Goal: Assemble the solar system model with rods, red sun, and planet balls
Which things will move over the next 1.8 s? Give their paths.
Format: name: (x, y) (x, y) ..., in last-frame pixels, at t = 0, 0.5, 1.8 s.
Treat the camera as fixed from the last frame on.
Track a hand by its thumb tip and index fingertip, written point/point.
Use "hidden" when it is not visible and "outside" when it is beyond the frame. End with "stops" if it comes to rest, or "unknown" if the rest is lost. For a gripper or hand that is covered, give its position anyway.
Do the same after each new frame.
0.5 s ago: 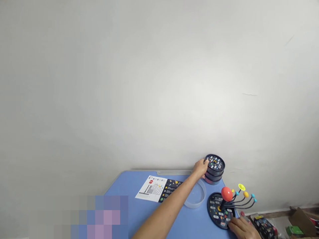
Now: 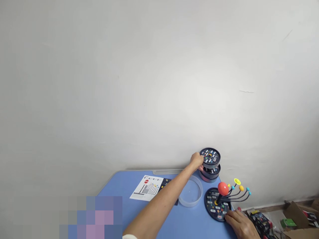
round kit case with black printed lid: (210, 158) (182, 195) outside
left hand: (207, 159)/(205, 158) (167, 191)/(168, 199) outside/(141, 227)
right hand: (230, 221)/(222, 217) (232, 216)/(222, 215) outside

